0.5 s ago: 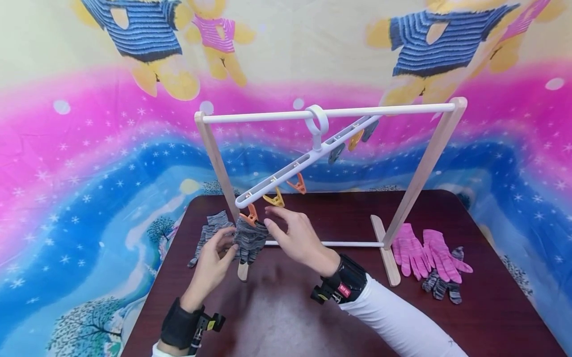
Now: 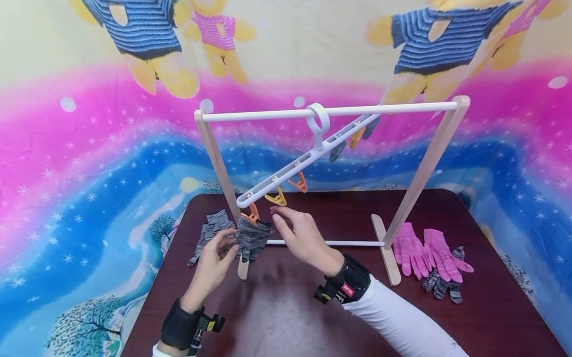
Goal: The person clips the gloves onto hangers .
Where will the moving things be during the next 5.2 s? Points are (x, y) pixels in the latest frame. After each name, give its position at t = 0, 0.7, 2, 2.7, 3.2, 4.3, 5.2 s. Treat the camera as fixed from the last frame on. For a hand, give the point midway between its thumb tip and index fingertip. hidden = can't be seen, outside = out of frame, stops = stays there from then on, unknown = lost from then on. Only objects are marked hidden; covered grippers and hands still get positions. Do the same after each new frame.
left hand: (240, 239) (237, 238) (243, 249) (253, 256) (258, 259) (282, 270) (301, 266)
right hand: (275, 212) (281, 218) (293, 234) (301, 239) (308, 241) (325, 243) (347, 244)

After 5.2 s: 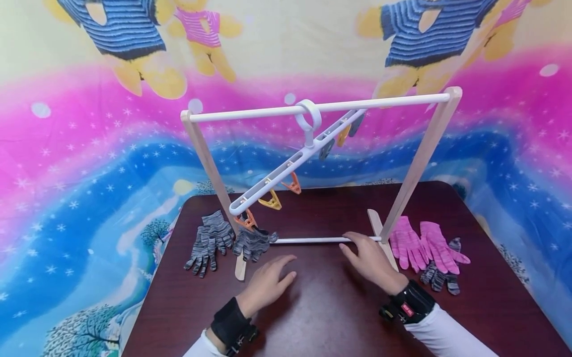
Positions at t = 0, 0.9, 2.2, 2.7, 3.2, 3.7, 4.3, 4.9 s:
right hand: (344, 241) (367, 244) (410, 235) (409, 236) (405, 236) (403, 241) (406, 240) (416, 236)

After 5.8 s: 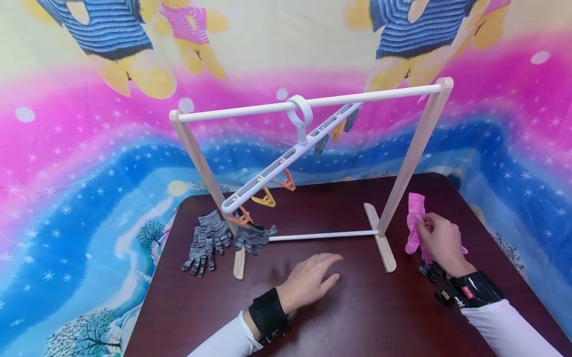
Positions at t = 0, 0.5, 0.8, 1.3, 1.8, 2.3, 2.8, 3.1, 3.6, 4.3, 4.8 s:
pink glove: (416, 223) (417, 223) (419, 223) (419, 223) (414, 222) (403, 224) (387, 227) (381, 229) (364, 230) (350, 225) (341, 224)
left hand: (345, 267) (344, 259) (341, 257) (336, 252) (332, 246) (327, 243) (320, 234) (316, 231) (306, 228) (294, 225) (284, 218)
right hand: (424, 221) (423, 222) (425, 222) (426, 222) (421, 221) (411, 224) (395, 229) (387, 230) (371, 231) (355, 227) (347, 226)

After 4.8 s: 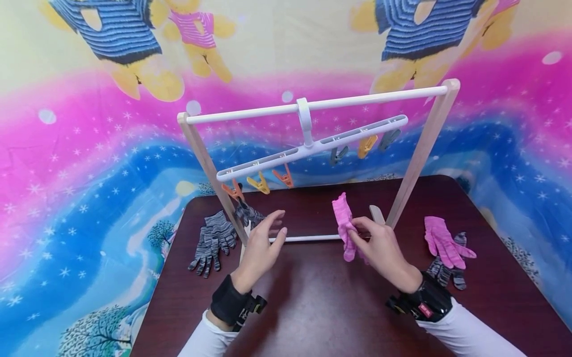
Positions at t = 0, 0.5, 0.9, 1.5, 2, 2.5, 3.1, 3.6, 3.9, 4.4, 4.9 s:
pink glove: (345, 226) (340, 227) (336, 228) (332, 230) (329, 231) (329, 231) (327, 230) (322, 228) (316, 227) (305, 223) (298, 216)
left hand: (288, 220) (277, 208) (271, 197) (267, 180) (269, 164) (270, 153) (274, 153) (276, 159) stops
right hand: (352, 229) (347, 229) (342, 231) (339, 232) (336, 233) (336, 233) (334, 231) (329, 230) (323, 229) (311, 225) (304, 218)

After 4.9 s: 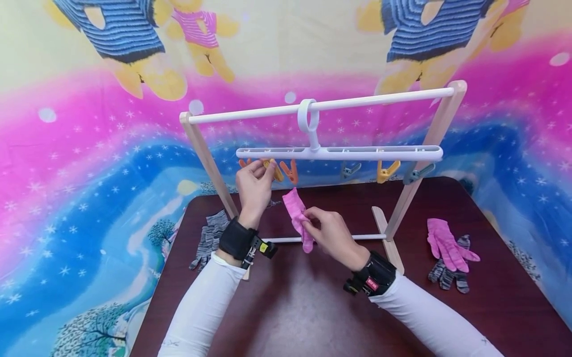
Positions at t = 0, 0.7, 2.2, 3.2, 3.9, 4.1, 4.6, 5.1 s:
pink glove: (299, 218) (294, 215) (289, 209) (287, 206) stops
right hand: (305, 220) (300, 217) (294, 208) stops

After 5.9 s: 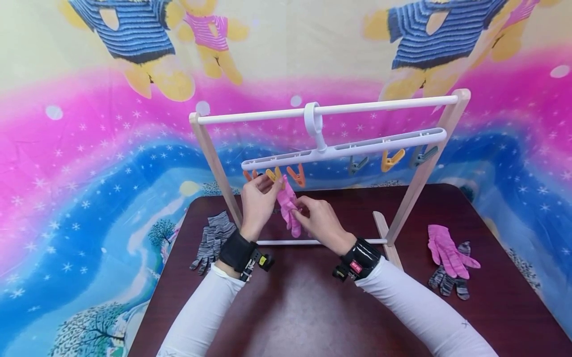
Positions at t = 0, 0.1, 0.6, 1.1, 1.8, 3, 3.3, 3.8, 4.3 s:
pink glove: (289, 205) (289, 205) (288, 205) (288, 206) (283, 203) (280, 207) stops
left hand: (280, 176) (281, 177) (287, 180) (289, 183) (289, 192) (284, 205) (287, 216) (287, 224) (285, 228)
right hand: (295, 209) (295, 209) (295, 209) (296, 211) (298, 213) (306, 225) (308, 226) (310, 231) (312, 236)

